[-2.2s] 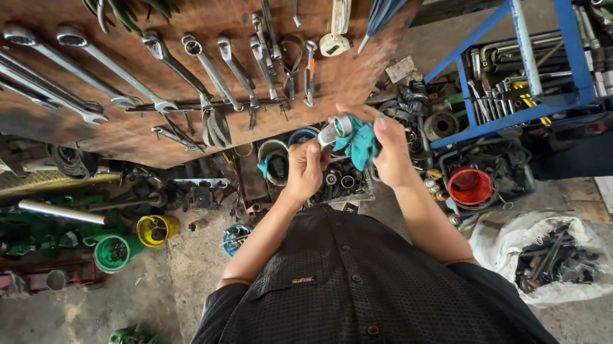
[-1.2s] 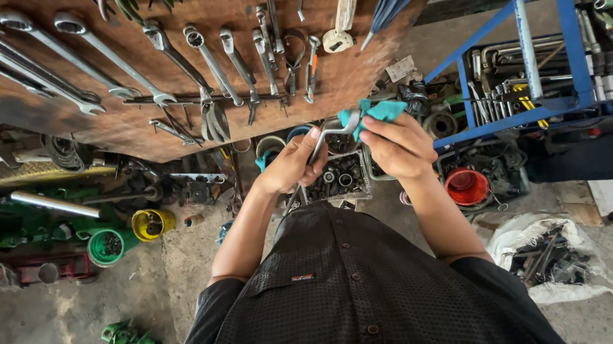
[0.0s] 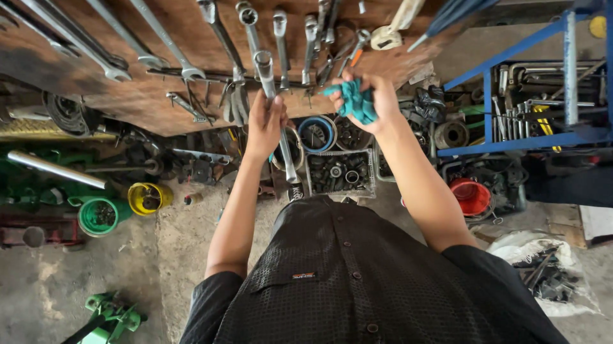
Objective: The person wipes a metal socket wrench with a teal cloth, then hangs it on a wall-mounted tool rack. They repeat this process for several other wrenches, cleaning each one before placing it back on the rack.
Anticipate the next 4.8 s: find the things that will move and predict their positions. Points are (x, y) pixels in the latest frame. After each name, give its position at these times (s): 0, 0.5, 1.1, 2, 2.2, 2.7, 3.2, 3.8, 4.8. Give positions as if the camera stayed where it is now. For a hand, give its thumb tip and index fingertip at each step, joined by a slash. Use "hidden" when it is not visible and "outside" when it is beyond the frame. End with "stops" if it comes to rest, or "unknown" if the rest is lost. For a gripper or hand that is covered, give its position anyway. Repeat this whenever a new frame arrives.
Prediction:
teal cloth: (355, 99) (274, 75) (282, 86) (297, 107) (297, 106) (296, 120) (295, 134) hidden (264, 51)
silver offset ring wrench: (279, 122) (264, 109) (264, 100) (274, 119) (281, 123) (275, 131) (271, 125) (278, 147) (258, 155)
silver offset ring wrench: (254, 43) (266, 42) (278, 57) (299, 103) (300, 98) (295, 115) (285, 127) (276, 138) (254, 145)
silver offset ring wrench: hidden hidden (235, 21) (235, 21) (235, 21) (235, 21) (235, 21) (235, 21) (249, 40)
left hand: (279, 99)/(280, 103) (264, 81)/(272, 87) (269, 78)/(277, 83) (282, 99)/(278, 100) (276, 100)/(285, 119) (262, 93)/(278, 115) (278, 114)/(278, 117) (286, 143)/(287, 134) (265, 142)/(268, 146)
right hand: (358, 79)/(349, 79) (268, 53)/(277, 31) (274, 52)/(279, 47) (295, 86)/(296, 87) (296, 83)/(295, 79) (291, 92)/(295, 90) (287, 114)/(288, 113) (276, 120)/(269, 114) (258, 21)/(268, 27)

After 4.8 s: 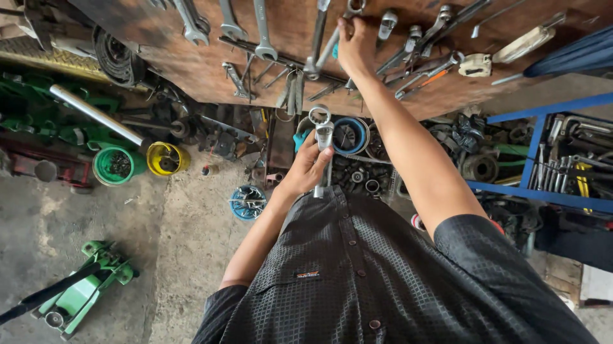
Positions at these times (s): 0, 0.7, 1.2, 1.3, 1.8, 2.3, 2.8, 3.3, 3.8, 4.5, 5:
teal cloth: (336, 50) (357, 98) (409, 162) (414, 165) (411, 176) (410, 179) (409, 181) (409, 183) (408, 182) (407, 182) (405, 187)
silver offset ring wrench: (321, 161) (336, 137) (346, 97) (348, 96) (347, 103) (350, 104) (351, 96) (348, 97) (352, 100) (349, 81) (345, 78)
silver offset ring wrench: (325, 153) (344, 124) (358, 94) (361, 93) (359, 97) (364, 94) (362, 85) (363, 83) (367, 88) (367, 57) (359, 57)
silver offset ring wrench: (334, 40) (367, 85) (429, 158) (432, 162) (432, 174) (429, 172) (431, 175) (432, 176) (429, 174) (427, 175) (426, 181)
left hand: (332, 150)/(332, 153) (347, 112)/(343, 124) (364, 72)/(359, 84) (364, 71)/(360, 87) (333, 55)/(331, 87) (345, 51)/(337, 82) (347, 42)/(342, 70) (350, 40)/(344, 67) (353, 60)/(350, 86) (359, 44)/(361, 58) (354, 46)/(355, 52)
right hand: (340, 19)/(347, 25) (364, 74)/(364, 77) (424, 143)/(420, 144) (427, 149)/(422, 152) (426, 158)/(422, 158) (424, 160)/(419, 160) (423, 164)/(418, 168) (423, 166)/(419, 170) (421, 165)/(416, 166) (418, 164)/(415, 167) (418, 169)/(414, 173)

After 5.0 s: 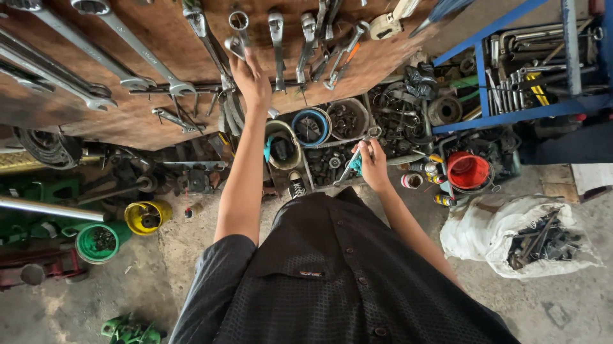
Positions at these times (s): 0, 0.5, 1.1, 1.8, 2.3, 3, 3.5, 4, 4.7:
silver offset ring wrench: (254, 81) (253, 88) (254, 74) (252, 70) (254, 61) (255, 57) (252, 55) (250, 56) (249, 64)
silver offset ring wrench: (250, 59) (249, 50) (249, 50) (249, 50) (249, 50) (249, 50) (249, 50) (247, 46) (246, 57)
left hand: (247, 49)/(255, 53) (246, 67)/(262, 77) (255, 32)/(259, 37) (253, 21)/(245, 31) (254, 24)/(243, 29) (260, 48)/(256, 42) (257, 46)/(254, 49) (256, 42)/(252, 48) (254, 44)/(256, 66)

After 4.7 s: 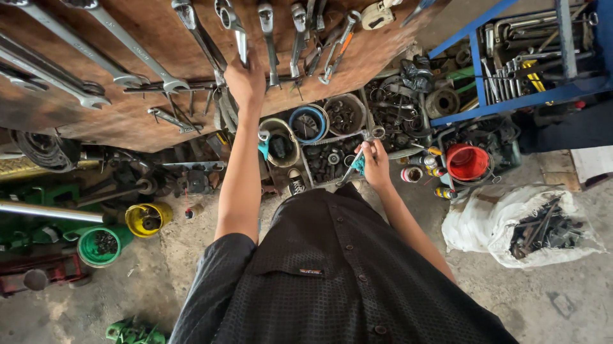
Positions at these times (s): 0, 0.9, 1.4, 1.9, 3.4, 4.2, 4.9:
silver offset ring wrench: (245, 65) (236, 96) (244, 97) (245, 86) (223, 90) (242, 77) (238, 62)
silver offset ring wrench: (241, 57) (242, 84) (251, 94) (249, 80) (236, 61) stops
left hand: (249, 45)/(252, 67) (245, 76)/(241, 85) (241, 78)/(255, 104) (235, 56)/(252, 86) (240, 61)/(248, 67) (244, 64)/(250, 72) (226, 40)/(239, 52)

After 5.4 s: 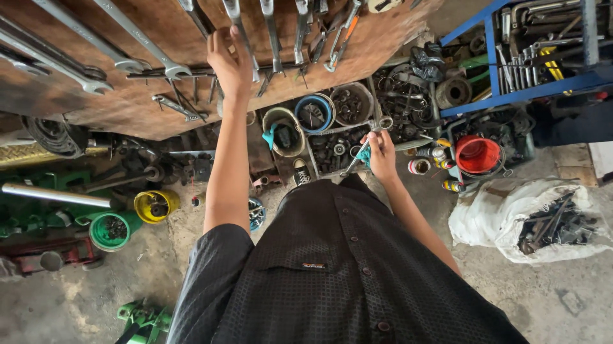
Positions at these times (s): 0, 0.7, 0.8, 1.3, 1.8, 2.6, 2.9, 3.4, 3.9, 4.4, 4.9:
teal cloth: (364, 153) (362, 135) (372, 130) (397, 131) (417, 133) hidden hidden hidden (343, 58) (260, 94) (269, 130)
silver offset ring wrench: (364, 148) (362, 123) (371, 113) (417, 103) (446, 112) (430, 136) (410, 129) (378, 126) (334, 99) (262, 89) (259, 101)
left hand: (232, 27)/(233, 30) (361, 146)/(357, 139) (364, 143)/(360, 149) (392, 146)/(385, 165) (415, 149)/(404, 170) (399, 173)/(391, 189) (390, 173)/(380, 187) (374, 176)/(366, 183) (345, 162)/(332, 174) (286, 131)/(302, 143) (275, 139)/(292, 152)
right hand: (371, 133)/(368, 136) (366, 111)/(363, 112) (379, 100)/(373, 103) (404, 92)/(402, 110) (433, 95)/(422, 120) (421, 131)/(423, 130) (388, 164)/(386, 157) (365, 146)/(365, 141) (329, 59)/(329, 55) (257, 56)/(247, 73) (235, 92)/(266, 110)

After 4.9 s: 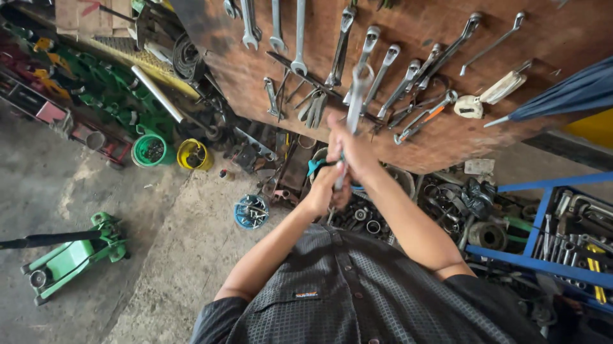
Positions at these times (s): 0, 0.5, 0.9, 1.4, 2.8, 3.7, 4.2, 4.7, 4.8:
teal cloth: (342, 155) (343, 166) (344, 175) (356, 171) (401, 124) (355, 146) (389, 108) (376, 132) (398, 114)
silver offset ring wrench: (350, 131) (342, 148) (314, 115) (330, 151) (393, 131) (367, 102) (375, 129) (374, 125) (375, 141)
left hand: (340, 166)/(344, 184) (337, 115)/(345, 112) (299, 63)/(306, 67) (302, 125)/(306, 132) (308, 151)/(327, 142) (362, 168)/(359, 176) (362, 170)/(359, 176) (326, 181)/(349, 200) (336, 193)/(350, 211)
right hand: (339, 114)/(350, 140) (326, 139)/(333, 155) (322, 168)/(330, 172) (331, 162)/(345, 160) (420, 106)/(401, 113) (346, 133)/(344, 141) (382, 90)/(378, 94) (360, 128)/(362, 130) (383, 105)/(384, 105)

